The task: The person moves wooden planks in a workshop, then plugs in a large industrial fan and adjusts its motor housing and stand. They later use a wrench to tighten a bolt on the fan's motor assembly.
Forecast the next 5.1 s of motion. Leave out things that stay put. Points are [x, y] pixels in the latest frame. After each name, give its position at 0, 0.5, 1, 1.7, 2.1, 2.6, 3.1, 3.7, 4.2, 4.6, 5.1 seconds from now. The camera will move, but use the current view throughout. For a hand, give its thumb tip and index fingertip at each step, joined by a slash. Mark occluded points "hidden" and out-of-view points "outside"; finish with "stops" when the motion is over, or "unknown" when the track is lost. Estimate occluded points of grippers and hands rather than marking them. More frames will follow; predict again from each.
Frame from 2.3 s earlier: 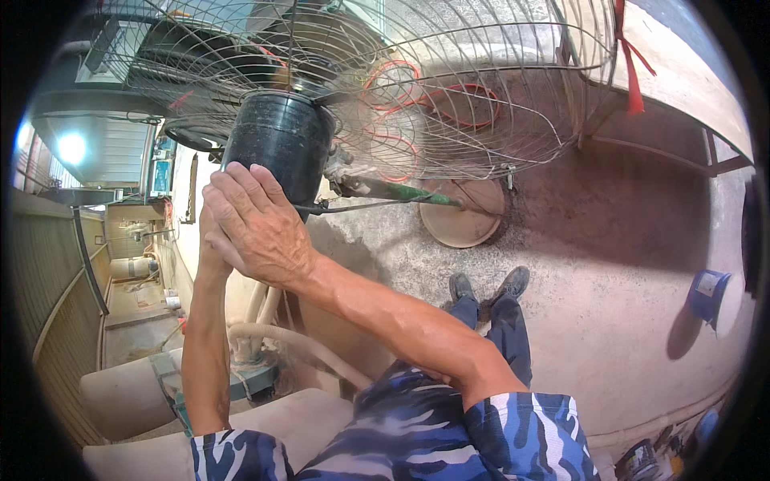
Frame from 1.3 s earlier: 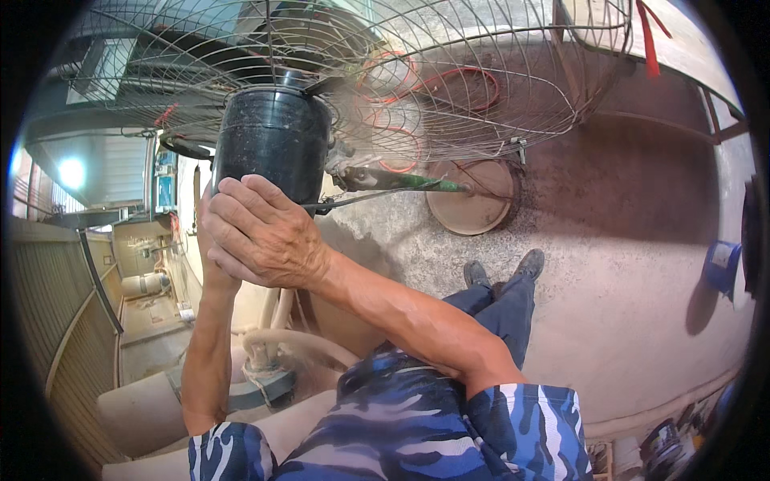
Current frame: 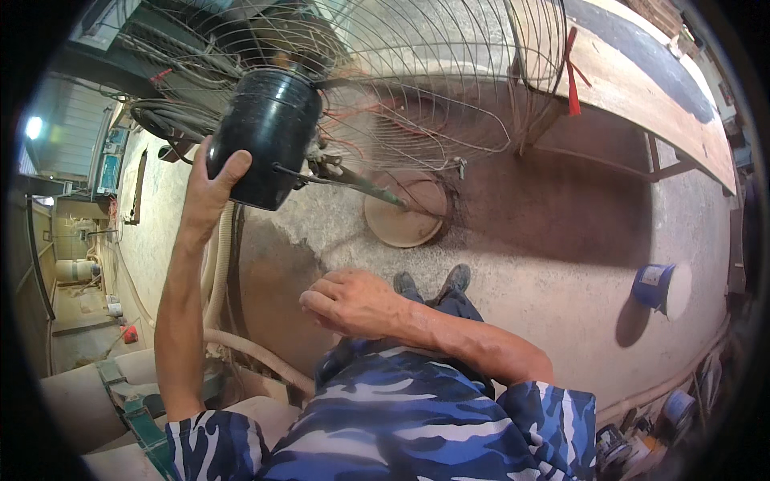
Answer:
left hand: [247, 151]/[229, 135] [243, 143]/[217, 144] [244, 145]/[227, 137] [243, 130]/[235, 136] [239, 129]/[230, 131] [237, 135]/[223, 132] [241, 136]/[227, 131] [236, 136]/[224, 133] [241, 136]/[227, 133] [239, 153]/[217, 145] [241, 145]/[223, 142]
right hand: [320, 314]/[316, 303] [356, 309]/[355, 301] [373, 302]/[370, 293] [395, 304]/[392, 294] [399, 301]/[398, 291] [394, 287]/[394, 278] [397, 288]/[396, 277] [452, 288]/[451, 281] [449, 277]/[447, 269] [436, 275]/[434, 267] [441, 277]/[440, 270]

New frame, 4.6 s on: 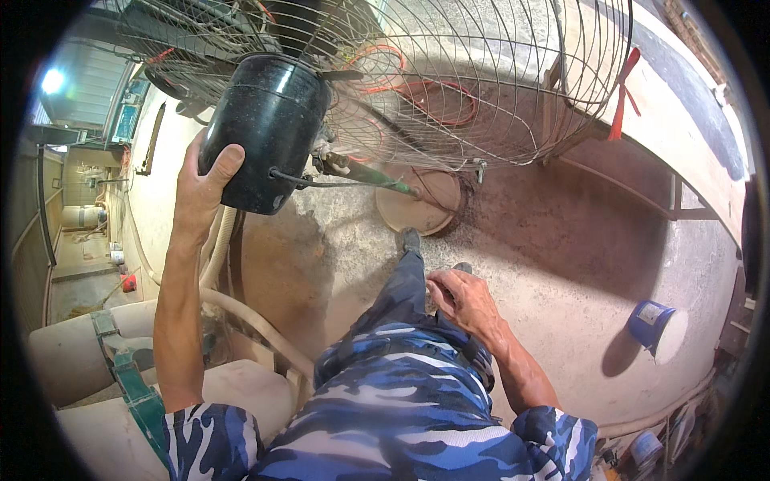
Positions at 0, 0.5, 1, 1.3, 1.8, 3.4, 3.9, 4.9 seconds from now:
large black industrial pedestal fan: [267, 127] [271, 126] [271, 125] [269, 124] [268, 122] [237, 129] [237, 135] [237, 153]
left hand: [238, 146]/[221, 126] [241, 137]/[227, 124] [242, 141]/[222, 123] [248, 142]/[231, 125] [252, 146]/[238, 121] [265, 142]/[223, 124] [266, 146]/[221, 128] [263, 175]/[221, 143]
right hand: [433, 288]/[433, 279] [437, 290]/[438, 281] [436, 290]/[436, 281] [440, 288]/[440, 277] [503, 239]/[511, 223] unknown

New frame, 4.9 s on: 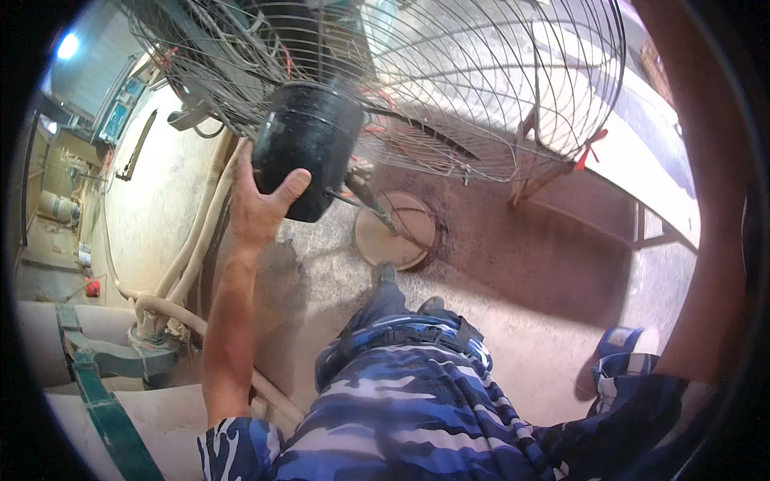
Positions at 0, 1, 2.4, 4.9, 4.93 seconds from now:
large black industrial pedestal fan: [308, 144] [295, 136] [282, 144] [287, 155] [288, 156]
left hand: [305, 175]/[259, 142] [289, 137]/[254, 133] [268, 138]/[252, 123] [276, 159]/[258, 138] [275, 159]/[258, 137]
right hand: [544, 212]/[542, 201] [452, 269]/[450, 267] [284, 194]/[266, 200] unknown

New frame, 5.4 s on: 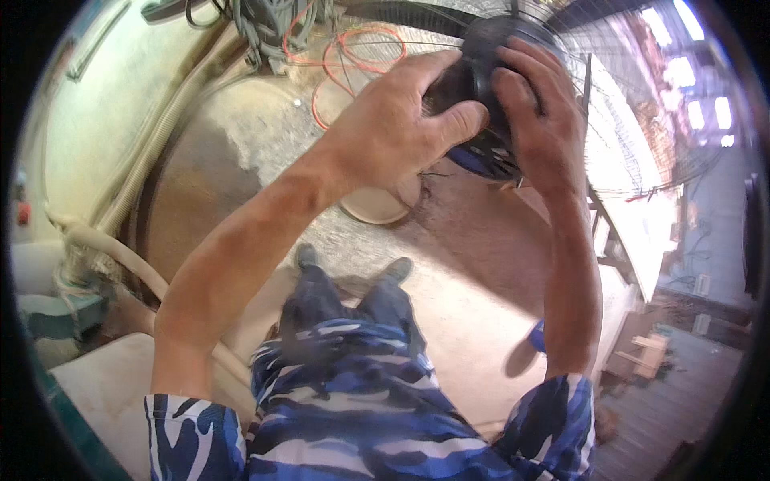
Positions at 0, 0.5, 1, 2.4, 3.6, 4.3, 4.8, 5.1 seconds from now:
large black industrial pedestal fan: [496, 96] [557, 121] [562, 134] [458, 44] [489, 56] [459, 52] [463, 66] [463, 66]
left hand: [455, 99]/[440, 58] [283, 276]/[286, 270] [316, 267]/[320, 266] [516, 56]/[466, 13] [540, 68]/[488, 17] [499, 70]/[462, 21] [382, 119]/[350, 73] [311, 309]/[283, 300]
right hand: [495, 68]/[491, 49] [609, 127]/[602, 111] [622, 142]/[618, 114] [507, 165]/[495, 158] [504, 143]/[500, 135] [464, 147]/[465, 131] [459, 155]/[460, 142] [458, 177]/[460, 160]

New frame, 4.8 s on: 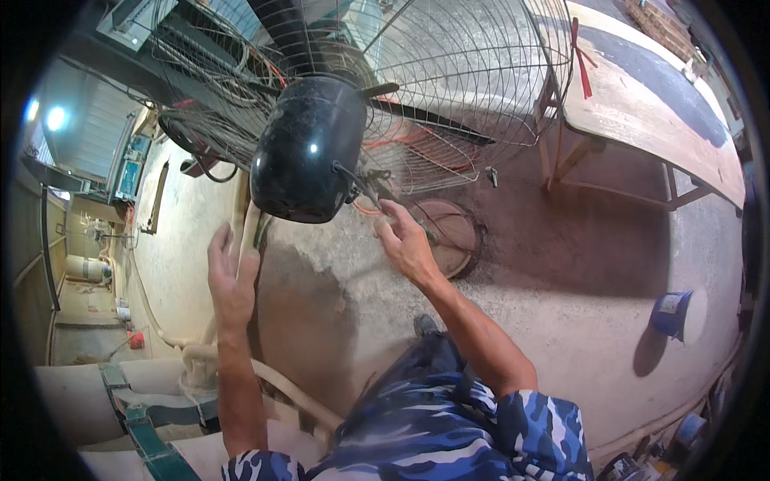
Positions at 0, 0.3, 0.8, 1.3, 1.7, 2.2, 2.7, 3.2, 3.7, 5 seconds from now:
metal adjustable wrench: hidden hidden hidden hidden outside outside outside outside outside [687, 384]
left hand: [251, 260]/[226, 233] [324, 392]/[309, 386] [406, 469]/[405, 468] outside [543, 453]/[545, 448] [598, 439]/[596, 432] [615, 420]/[611, 418] [620, 466]/[620, 457] [618, 463]/[615, 455] [659, 357]/[654, 350]
right hand: [379, 224]/[383, 206] [405, 240]/[406, 218] [381, 327]/[383, 327] [337, 424]/[340, 418] outside outside outside outside outside [658, 368]/[652, 363]

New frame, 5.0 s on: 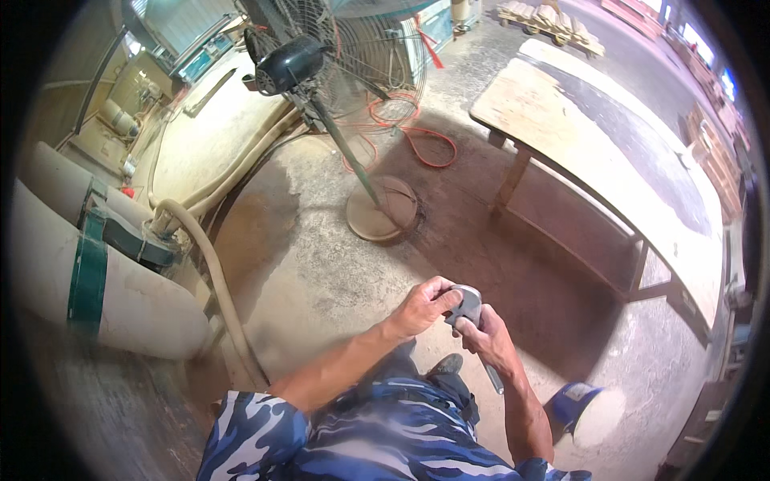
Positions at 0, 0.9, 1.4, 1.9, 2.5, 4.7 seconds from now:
metal adjustable wrench: [475, 333] [366, 195] [362, 165] [395, 169] [555, 148] [422, 45]
left hand: [459, 294]/[462, 294] [337, 167]/[344, 168] [333, 143]/[338, 143] [345, 137]/[353, 134] [257, 76]/[249, 73] [279, 79]/[265, 66]
right hand: [462, 321]/[463, 322] [353, 178]/[361, 189] [347, 142]/[353, 151] [374, 143]/[381, 141] [546, 132]/[551, 129] unknown

